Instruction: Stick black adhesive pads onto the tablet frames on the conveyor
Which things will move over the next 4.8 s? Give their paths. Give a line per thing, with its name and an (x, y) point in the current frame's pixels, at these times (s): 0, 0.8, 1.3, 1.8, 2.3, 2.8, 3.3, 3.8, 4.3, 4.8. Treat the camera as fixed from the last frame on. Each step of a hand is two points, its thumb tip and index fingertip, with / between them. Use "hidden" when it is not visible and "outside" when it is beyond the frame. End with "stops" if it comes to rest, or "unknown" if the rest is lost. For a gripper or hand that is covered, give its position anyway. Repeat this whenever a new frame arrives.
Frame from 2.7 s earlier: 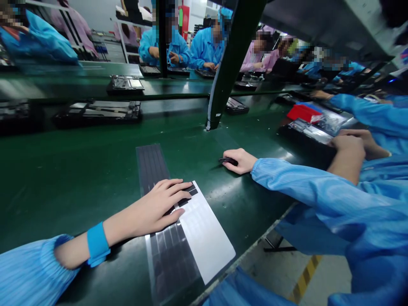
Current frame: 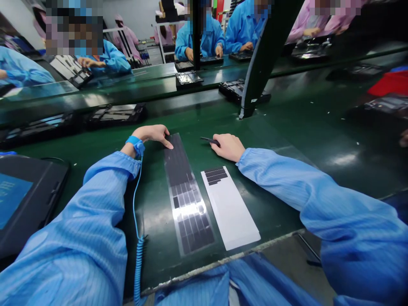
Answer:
black tweezers: (210, 141) (213, 140) (198, 168) (200, 119) (171, 184) (178, 164) (177, 170) (179, 169) (179, 166) (174, 202)
long clear sheet of black pads: (185, 191) (184, 196) (186, 197) (111, 109) (180, 194) stops
left hand: (174, 149)/(170, 140) (175, 239)/(186, 238) (170, 208)/(191, 201) (88, 110)/(94, 98) (147, 145)/(150, 136) (173, 180)/(180, 158) (177, 189)/(184, 163) (177, 189)/(185, 164) (178, 189)/(184, 164) (176, 185)/(184, 164)
right hand: (212, 144)/(214, 145) (211, 143)/(215, 145) (195, 192)/(185, 172) (197, 125)/(184, 119) (160, 193)/(172, 200) (169, 176)/(173, 176) (168, 180)/(175, 181) (169, 181)/(175, 183) (171, 174)/(176, 179) (181, 197)/(176, 192)

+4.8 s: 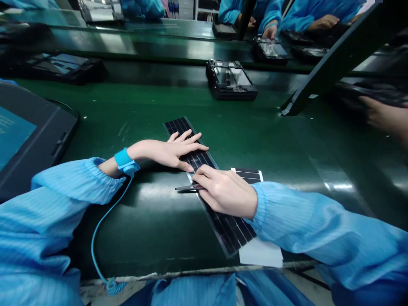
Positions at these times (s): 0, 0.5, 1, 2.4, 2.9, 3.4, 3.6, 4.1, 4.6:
black tweezers: (190, 188) (190, 180) (219, 162) (211, 160) (211, 158) (212, 157) (214, 157) (188, 180) (185, 182)
right hand: (200, 186)/(193, 178) (196, 182)/(194, 181) (194, 172)/(198, 173) (197, 166)/(203, 168) (197, 165)/(202, 167) (197, 167)/(202, 169) (203, 161)/(206, 168) (196, 183)/(191, 178) (196, 186)/(190, 178)

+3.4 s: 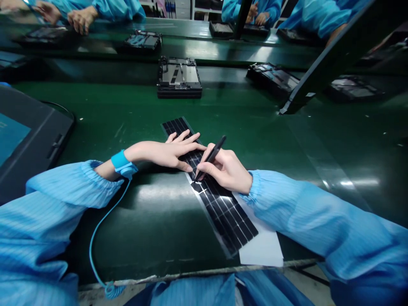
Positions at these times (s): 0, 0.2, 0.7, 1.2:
black tweezers: (211, 157) (212, 158) (187, 181) (184, 183)
right hand: (195, 167)/(201, 170) (201, 162)/(205, 168) (195, 184)/(190, 179) (195, 186)/(189, 179)

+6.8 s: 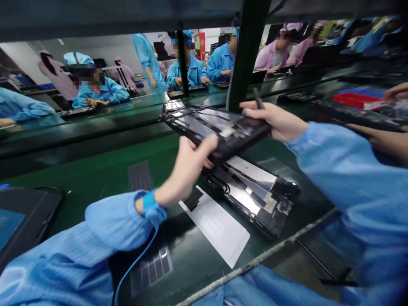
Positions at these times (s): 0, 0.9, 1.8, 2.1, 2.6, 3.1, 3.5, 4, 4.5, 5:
black tweezers: (258, 100) (311, 175) (227, 128) (184, 155) (180, 167) (185, 156) (232, 152) (228, 156) (236, 162) (231, 144)
white backing sheet with black pads: (214, 223) (214, 223) (187, 207) (186, 206) (189, 209) stops
black tablet frame: (214, 128) (246, 183) (239, 184) stops
left hand: (215, 137)/(201, 145) (228, 186)/(213, 191) (192, 194)/(187, 203) (172, 177)/(174, 182) (176, 187)/(175, 178) (176, 188)/(176, 179) (203, 186)/(209, 169) (202, 189)/(206, 174) (201, 192)/(214, 179) (206, 177)/(207, 180)
right hand: (243, 115)/(238, 109) (291, 175)/(284, 165) (208, 123)/(203, 146) (166, 162)/(179, 166) (176, 180)/(179, 177) (177, 169)/(184, 168) (214, 157)/(224, 162) (212, 161)/(223, 166) (215, 165)/(223, 171) (214, 152)/(220, 153)

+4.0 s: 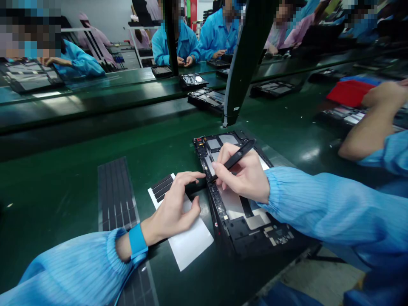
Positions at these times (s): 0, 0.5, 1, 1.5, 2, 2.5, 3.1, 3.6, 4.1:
black tweezers: (233, 159) (247, 170) (243, 146) (233, 146) (217, 144) (218, 142) (217, 142) (215, 143) (219, 140)
left hand: (197, 199)/(202, 183) (196, 202)/(212, 188) (202, 185)/(203, 189) (191, 174)/(197, 181) (211, 177)/(205, 195) (209, 184)/(210, 192) (215, 181)/(206, 194) (214, 179)/(212, 204) (210, 171)/(213, 195)
right hand: (211, 166)/(226, 173) (217, 174)/(227, 182) (218, 159)/(223, 156) (218, 151)/(225, 154) (202, 152)/(211, 155) (205, 149)/(212, 153) (204, 150)/(211, 153) (203, 152)/(211, 155) (205, 146)/(212, 149)

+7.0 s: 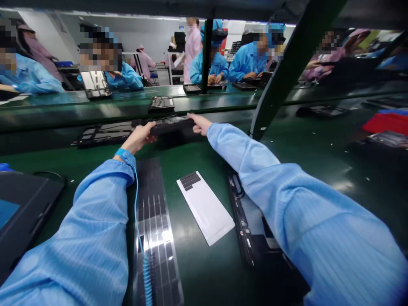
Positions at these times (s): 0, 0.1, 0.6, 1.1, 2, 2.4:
black tweezers: hidden hidden (395, 202) (372, 230) (208, 185) (206, 185)
white backing sheet with black pads: (205, 207) (205, 207) (209, 210) (211, 229) (211, 237) (211, 237)
black tablet frame: (172, 128) (176, 120) (281, 188) (281, 204) (266, 205) (266, 205)
left hand: (157, 125)/(157, 135) (158, 120)/(158, 130) (209, 190)/(210, 179) (204, 205)/(212, 192) (199, 195)/(201, 196) (200, 195)/(203, 194)
right hand: (189, 113)/(190, 120) (195, 107)/(197, 114) (365, 208)/(357, 213) (345, 235)/(347, 236) (198, 202)/(202, 199) (196, 198)/(200, 198)

